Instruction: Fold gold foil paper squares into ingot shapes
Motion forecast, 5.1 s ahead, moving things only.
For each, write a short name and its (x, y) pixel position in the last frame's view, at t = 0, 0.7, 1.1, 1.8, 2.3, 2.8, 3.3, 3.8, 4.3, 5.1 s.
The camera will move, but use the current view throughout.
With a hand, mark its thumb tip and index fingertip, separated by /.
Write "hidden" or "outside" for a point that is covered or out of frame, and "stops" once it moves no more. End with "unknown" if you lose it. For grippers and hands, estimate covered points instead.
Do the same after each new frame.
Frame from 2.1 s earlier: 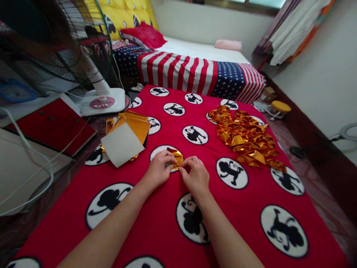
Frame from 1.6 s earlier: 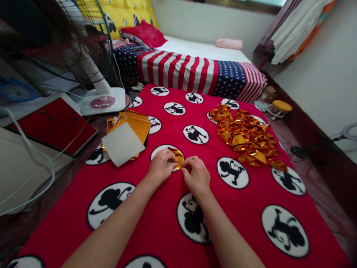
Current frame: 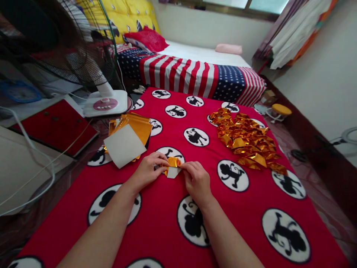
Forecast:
folded gold foil paper: (173, 165) (173, 165) (173, 165) (174, 164) (181, 160) stops
left hand: (166, 167)/(170, 167) (166, 168)/(169, 167) (165, 172)/(172, 169) (165, 168)/(170, 168) (173, 160)/(178, 160) (176, 163)/(179, 164) (177, 158)/(177, 163) stops
right hand: (186, 170)/(179, 168) (180, 167)/(178, 170) (181, 171)/(177, 174) (180, 173)/(176, 171) (189, 168)/(185, 167) (191, 165)/(188, 166) (191, 161)/(189, 164) (191, 161)/(192, 165) (188, 159)/(187, 159) (190, 160)/(190, 162)

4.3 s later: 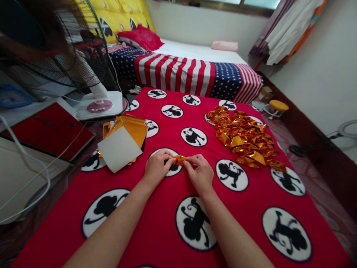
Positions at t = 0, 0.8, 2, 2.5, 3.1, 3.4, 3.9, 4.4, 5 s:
folded gold foil paper: (179, 160) (180, 161) (178, 160) (178, 162) (175, 161) (175, 163) (175, 162) (174, 166) (177, 161)
right hand: (186, 160)/(185, 160) (188, 160)/(187, 163) (186, 161)/(186, 163) (185, 161)/(183, 163) (181, 162)/(180, 165) (179, 163)/(179, 165) (181, 162)/(178, 167) (177, 164)/(176, 168) (185, 161)/(183, 167)

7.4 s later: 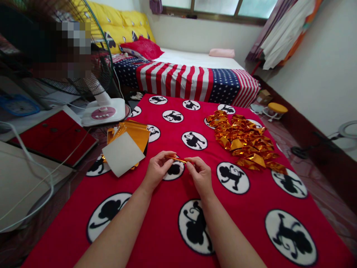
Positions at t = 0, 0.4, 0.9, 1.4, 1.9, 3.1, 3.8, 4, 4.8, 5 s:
folded gold foil paper: (179, 159) (178, 159) (178, 159) (182, 161) (187, 161) (184, 160) (183, 164) (182, 165) (183, 172) (184, 173)
left hand: (174, 160)/(175, 154) (172, 159)/(175, 155) (173, 162)/(177, 159) (177, 163)/(183, 164) (180, 165)/(188, 165) (175, 165)/(180, 154) (176, 162)/(177, 162) (176, 162)/(174, 164) (174, 169)/(172, 174) (174, 171)/(173, 176)
right hand: (188, 162)/(185, 161) (187, 163)/(184, 161) (184, 165)/(183, 159) (186, 164)/(184, 163) (188, 164)/(188, 161) (187, 164)/(187, 158) (190, 165)/(185, 165) (190, 165)/(187, 164) (195, 171)/(193, 176) (194, 172)/(194, 178)

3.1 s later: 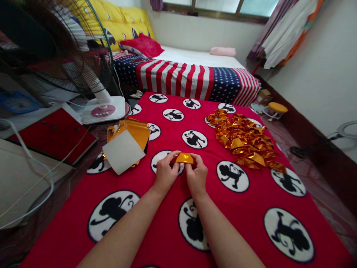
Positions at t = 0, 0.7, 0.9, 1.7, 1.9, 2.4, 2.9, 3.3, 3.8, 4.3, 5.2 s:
folded gold foil paper: (185, 159) (183, 162) (183, 163) (184, 170) (184, 171) (184, 176) stops
left hand: (175, 163)/(181, 152) (177, 160)/(178, 160) (176, 160)/(174, 162) (174, 168)/(172, 172) (174, 169)/(173, 174) (175, 173)/(173, 180) stops
right hand: (188, 162)/(188, 156) (190, 164)/(185, 164) (190, 164)/(187, 162) (195, 169)/(193, 174) (194, 170)/(194, 176) (197, 177)/(197, 183) (197, 176)/(198, 184) (196, 178)/(201, 183) (194, 177)/(200, 180) (194, 177)/(199, 180) (192, 178)/(196, 182)

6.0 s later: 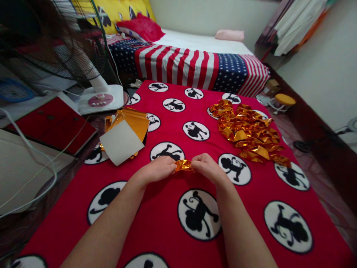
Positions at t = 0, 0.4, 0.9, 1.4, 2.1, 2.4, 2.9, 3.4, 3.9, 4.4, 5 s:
folded gold foil paper: (183, 165) (184, 165) (183, 166) (183, 166) (184, 165) (183, 164) (182, 161) (181, 156) (183, 155) (181, 155) (181, 152)
left hand: (175, 167)/(171, 174) (176, 168)/(172, 174) (175, 169)/(170, 174) (176, 168)/(172, 171) (176, 169)/(172, 172) (179, 167)/(172, 169) (177, 156)/(170, 166) (177, 154)/(173, 164) (177, 153)/(176, 160) (175, 150)/(172, 156) (175, 149)/(171, 155)
right hand: (193, 167)/(195, 172) (193, 166)/(195, 171) (193, 168)/(195, 173) (193, 170)/(195, 175) (194, 166)/(199, 172) (194, 168)/(197, 173) (190, 164)/(195, 169) (189, 155)/(188, 158) stops

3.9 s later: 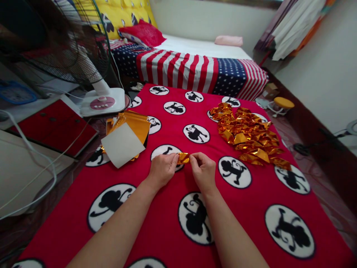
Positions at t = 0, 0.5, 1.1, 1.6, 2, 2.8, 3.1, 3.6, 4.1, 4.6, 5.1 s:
folded gold foil paper: (184, 158) (181, 157) (181, 155) (181, 155) (181, 155) (181, 156) (177, 155) (183, 151) (182, 156) (183, 158) (183, 159)
left hand: (177, 156)/(176, 163) (176, 152)/(173, 159) (175, 152)/(172, 157) (174, 152)/(171, 157) (175, 152)/(171, 157) (175, 151)/(173, 158) (170, 146)/(171, 155) (178, 156)/(182, 154) (175, 152)/(176, 149) (175, 155)/(174, 159) (176, 153)/(174, 162)
right hand: (192, 157)/(189, 160) (191, 157)/(187, 160) (191, 156)/(187, 159) (190, 156)/(186, 159) (190, 155)/(186, 157) (189, 157)/(185, 160) (182, 161)/(183, 170) (183, 158)/(181, 171) (191, 157)/(189, 157) stops

